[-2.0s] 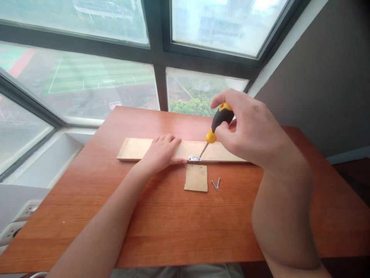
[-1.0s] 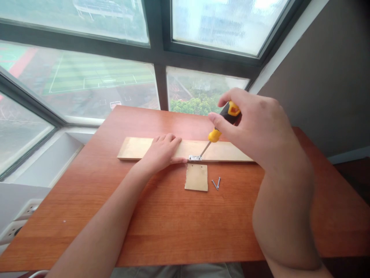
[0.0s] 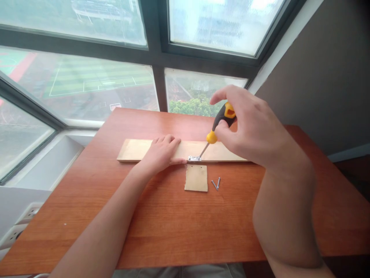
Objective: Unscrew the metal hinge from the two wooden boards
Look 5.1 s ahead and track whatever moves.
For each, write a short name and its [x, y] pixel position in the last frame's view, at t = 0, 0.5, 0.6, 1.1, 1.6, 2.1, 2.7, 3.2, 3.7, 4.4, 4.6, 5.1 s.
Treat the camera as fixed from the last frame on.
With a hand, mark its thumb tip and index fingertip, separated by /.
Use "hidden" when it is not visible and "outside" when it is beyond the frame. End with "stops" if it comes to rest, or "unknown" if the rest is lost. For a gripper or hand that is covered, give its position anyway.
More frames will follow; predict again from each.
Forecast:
yellow and black screwdriver: [214, 134] [217, 134] [217, 133] [217, 132] [216, 133] [214, 132] [213, 131] [214, 133] [213, 129] [204, 134] stops
right hand: [220, 119]/[210, 109] [221, 122]/[216, 105] [217, 118]/[219, 109] [219, 114]/[221, 110] [221, 112]/[214, 106] [220, 119]/[214, 104] [223, 121]/[213, 108] [220, 118]/[213, 96] [217, 114]/[214, 95] [207, 118]/[204, 106] stops

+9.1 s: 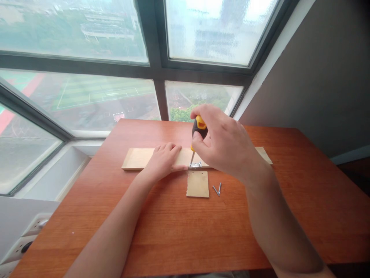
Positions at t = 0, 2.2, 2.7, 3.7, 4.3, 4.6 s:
yellow and black screwdriver: [195, 144] [194, 142] [196, 143] [201, 135] [224, 132] [226, 145]
left hand: [187, 167]/[182, 148] [191, 161]/[193, 161] [191, 163]/[191, 165] [190, 160]/[190, 161] [193, 161]/[193, 161] [191, 161]/[193, 163]
right hand: [198, 133]/[193, 121] [199, 133]/[188, 118] [195, 127]/[195, 117] [210, 123]/[203, 106] [239, 122]/[238, 103] [239, 139]/[244, 124]

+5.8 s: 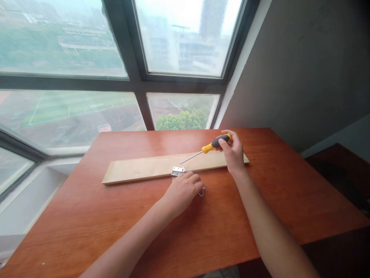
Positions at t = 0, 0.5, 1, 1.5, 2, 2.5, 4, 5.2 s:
yellow and black screwdriver: [208, 148] [215, 145] [209, 150] [203, 155] [185, 152] [181, 152] [179, 153] [202, 144]
left hand: [197, 190]/[202, 190] [178, 167]/[181, 167] [181, 170]/[183, 170] [181, 170]/[184, 171] [182, 170]/[183, 171] [183, 170]/[184, 171] [184, 169]/[183, 171] [182, 168]/[183, 164]
right hand: [221, 140]/[223, 133] [229, 136]/[231, 131] [224, 138]/[226, 131] [217, 150]/[216, 133] [186, 142]/[186, 135] [182, 137]/[181, 136] [177, 139]/[177, 135] [213, 128]/[211, 129]

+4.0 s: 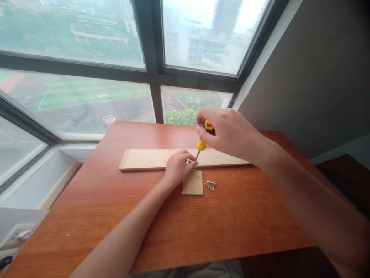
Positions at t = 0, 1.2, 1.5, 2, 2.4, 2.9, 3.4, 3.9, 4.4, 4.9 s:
yellow and black screwdriver: [202, 144] [222, 138] [227, 147] [226, 141] [225, 148] [222, 150] [221, 149] [226, 149] [225, 159] [224, 163]
long wooden board: [194, 157] [194, 157] [194, 157] [194, 157] [194, 157] [194, 157] [194, 157] [195, 158] [178, 152] [153, 143]
metal hinge: [191, 164] [192, 164] [191, 166] [191, 163] [191, 164] [192, 165] [203, 170] [214, 173] stops
silver screw: [195, 163] [191, 156] [191, 155] [201, 170] [209, 183] stops
left hand: [197, 162]/[196, 164] [195, 161]/[196, 157] [193, 156]/[193, 152] [212, 181]/[214, 183] [202, 167]/[206, 165] [190, 169]/[192, 166] [200, 171]/[199, 173] [196, 166]/[198, 157] [178, 158]/[178, 149] [157, 146]/[155, 138]
right hand: [202, 130]/[201, 126] [236, 123]/[233, 124] [243, 138]/[242, 140] [239, 143]/[232, 144] [229, 150]/[226, 152] [221, 151]/[221, 153] [221, 151]/[220, 153] [223, 153]/[224, 153] [224, 162]/[224, 163] [221, 164]/[221, 163]

